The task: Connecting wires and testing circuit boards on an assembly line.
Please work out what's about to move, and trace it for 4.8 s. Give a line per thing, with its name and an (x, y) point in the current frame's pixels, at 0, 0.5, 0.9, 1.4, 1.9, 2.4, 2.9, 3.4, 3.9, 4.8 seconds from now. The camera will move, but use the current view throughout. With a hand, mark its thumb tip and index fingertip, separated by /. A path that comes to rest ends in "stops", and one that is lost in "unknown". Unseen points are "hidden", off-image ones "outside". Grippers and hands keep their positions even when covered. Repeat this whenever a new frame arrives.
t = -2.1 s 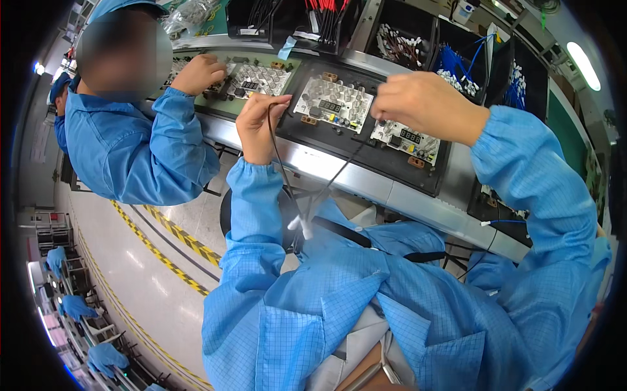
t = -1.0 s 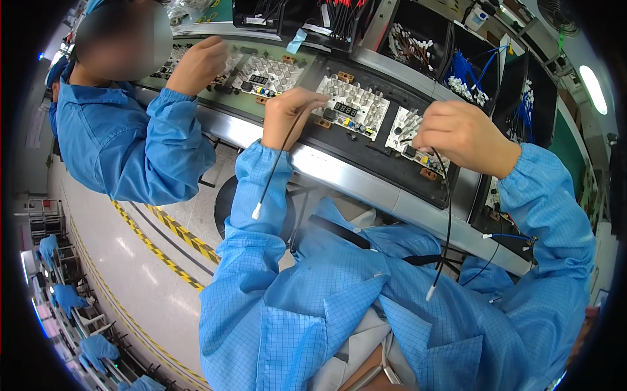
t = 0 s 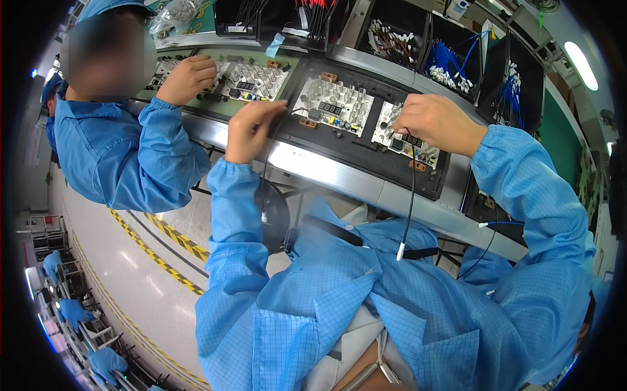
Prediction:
black wire with white connector: (266, 161) (279, 163) stops
black wire with white connector: (412, 181) (360, 177) (394, 218) stops
red wire with ring terminal: hidden hidden hidden (306, 3) (396, 17) (357, 48) (361, 70) (360, 86) (360, 98) (414, 143)
red wire with ring terminal: hidden hidden hidden hidden (435, 67) (490, 90) (513, 102) (514, 114) (499, 145) (468, 148)
left hand: (272, 113)/(281, 100) (312, 0)/outside (324, 14)/(314, 13) (317, 0)/(312, 8) (367, 42)/(367, 41) (360, 91)/(363, 85) (367, 99)/(371, 92) (366, 102)/(371, 94) (365, 107)/(370, 97) (341, 81)/(343, 72)
right hand: (405, 133)/(402, 129) (396, 141)/(396, 139) (400, 164)/(387, 155) (437, 105)/(428, 90) (408, 32)/(395, 23) (481, 99)/(473, 100) (491, 108)/(483, 109) (496, 122)/(489, 123) (476, 146)/(473, 142) (468, 150)/(465, 145)

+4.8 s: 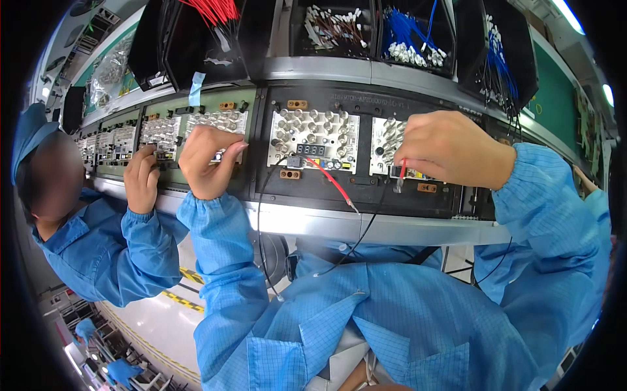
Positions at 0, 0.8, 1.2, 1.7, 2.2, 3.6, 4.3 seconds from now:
red wire with ring terminal: (403, 170) (420, 186) stops
brown wire with white connector: hidden hidden hidden hidden outside (246, 268) (278, 252)
brown wire with white connector: hidden hidden hidden hidden hidden (514, 329) (481, 373)
left hand: (245, 144)/(239, 139) (215, 155)/(209, 154) (225, 170)/(219, 169) (237, 171)/(231, 170) (225, 166)/(223, 166) (289, 191)/(290, 181) (294, 186)/(296, 179)
right hand: (408, 167)/(404, 162) (342, 53)/(339, 55) (333, 62)/(345, 52) (339, 30)/(349, 42) outside/(335, 3) (513, 285)/(502, 259) (458, 301)/(465, 286)

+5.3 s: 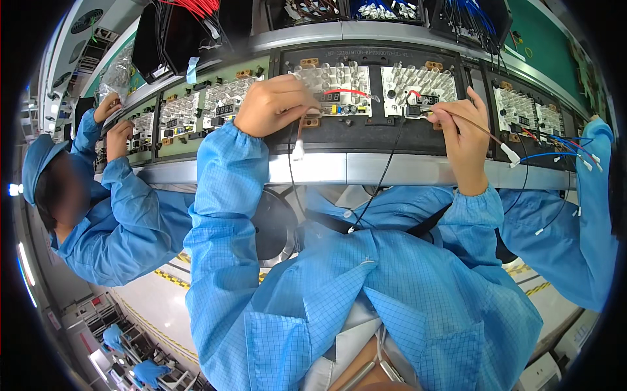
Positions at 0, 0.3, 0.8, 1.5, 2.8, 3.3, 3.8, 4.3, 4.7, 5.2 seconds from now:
brown wire with white connector: (303, 117) (307, 117) (333, 119) (357, 137) stops
brown wire with white connector: (470, 122) (478, 119) (465, 109) (475, 140) stops
left hand: (309, 112)/(312, 102) (315, 112)/(316, 100) (309, 107)/(310, 98) (283, 126)/(287, 120) (269, 141)/(269, 149) (263, 142)/(259, 153) (255, 139)/(262, 148) (255, 143)/(251, 155) (251, 143)/(250, 154) (244, 141)/(245, 150)
right hand: (436, 109)/(436, 108) (448, 107)/(445, 108) (445, 103)/(442, 104) (539, 140)/(531, 109) (377, 5)/(383, 2) (375, 12)/(384, 8) outside outside outside outside

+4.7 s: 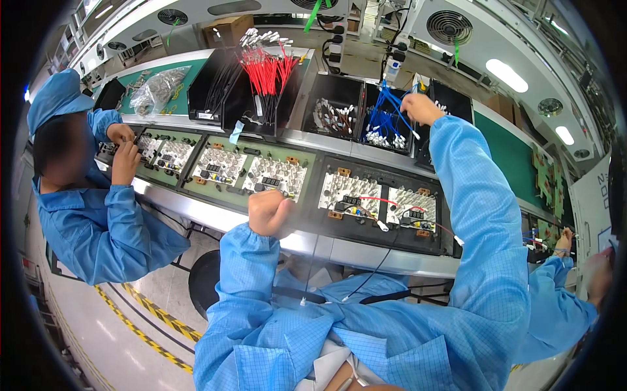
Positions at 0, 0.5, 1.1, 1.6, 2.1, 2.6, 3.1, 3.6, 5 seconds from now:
forked blue wire with ring terminal: (390, 98) (388, 84) (385, 101) (383, 122) (385, 116) (384, 114) (391, 95) (403, 120) (380, 170)
forked blue wire with ring terminal: hidden hidden hidden hidden hidden hidden (397, 100) (417, 127) (450, 284)
left hand: (289, 201)/(283, 209) (284, 198)/(280, 205) (284, 198)/(273, 206) (279, 197)/(275, 205) (281, 194)/(278, 203) (282, 199)/(273, 208) (281, 192)/(281, 202) (338, 144)/(353, 117) (384, 185)/(388, 182)
right hand: (404, 104)/(403, 110) (395, 85)/(398, 87) (397, 105)/(402, 106) (409, 117)/(406, 115) (409, 109)/(410, 104) (410, 102)/(412, 100) (419, 75)/(423, 75) (445, 107)/(452, 103) (465, 287)/(466, 279)

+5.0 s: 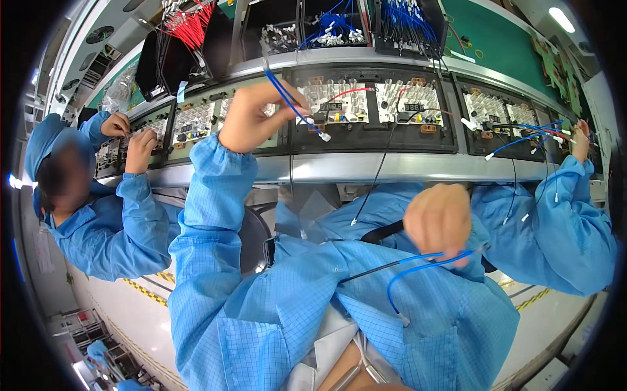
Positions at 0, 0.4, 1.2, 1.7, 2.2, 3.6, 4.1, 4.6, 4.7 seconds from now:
forked blue wire with ring terminal: (284, 94) (264, 122) (274, 123) (288, 109) (299, 112) (310, 115) (313, 112) (325, 111) (327, 109)
forked blue wire with ring terminal: (421, 262) (401, 231) (531, 253) (534, 254) (538, 248) (467, 106) (467, 107) (453, 102) (447, 104)
left hand: (299, 111)/(302, 105) (294, 128)/(296, 121) (304, 120)/(303, 115) (311, 121)/(310, 116) (316, 123)/(317, 117) (322, 121)/(326, 117) (320, 120)/(327, 114) (331, 119)/(335, 112) (332, 120)/(336, 113)
right hand: (452, 267)/(450, 256) (358, 270)/(358, 265) (488, 249)/(490, 241) (496, 244)/(506, 238) (503, 239)/(509, 229) (447, 110)/(440, 113) (450, 110)/(444, 115) (446, 112)/(441, 109) (447, 116)/(440, 110)

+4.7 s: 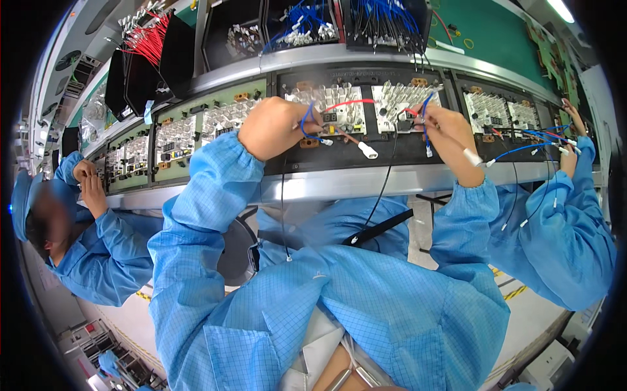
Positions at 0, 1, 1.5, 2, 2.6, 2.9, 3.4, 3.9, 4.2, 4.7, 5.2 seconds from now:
forked blue wire with ring terminal: (306, 118) (285, 143) (291, 133) (295, 125) (305, 122) (304, 119) (311, 121) (304, 120) (309, 121) (308, 120) (313, 120)
blue wires with white connectors: hidden (385, 12) (385, 15) (393, 13) (499, 73) (567, 152) (487, 122) (470, 111) (463, 110) (462, 111) (458, 108)
left hand: (311, 128)/(315, 122) (284, 150)/(294, 136) (288, 135)/(295, 130) (299, 124)/(296, 122) (303, 114)/(308, 112) (311, 112)/(315, 112) (309, 131)/(327, 115) (297, 126)/(323, 116) (307, 123)/(326, 117) stops
right hand: (425, 120)/(418, 115) (392, 27)/(403, 22) (388, 29)/(401, 26) (386, 11)/(399, 10) outside (551, 142)/(544, 134) (480, 118)/(475, 118) (463, 114)/(462, 104) (464, 121)/(459, 106) (464, 119)/(458, 108) (455, 110)/(454, 105)

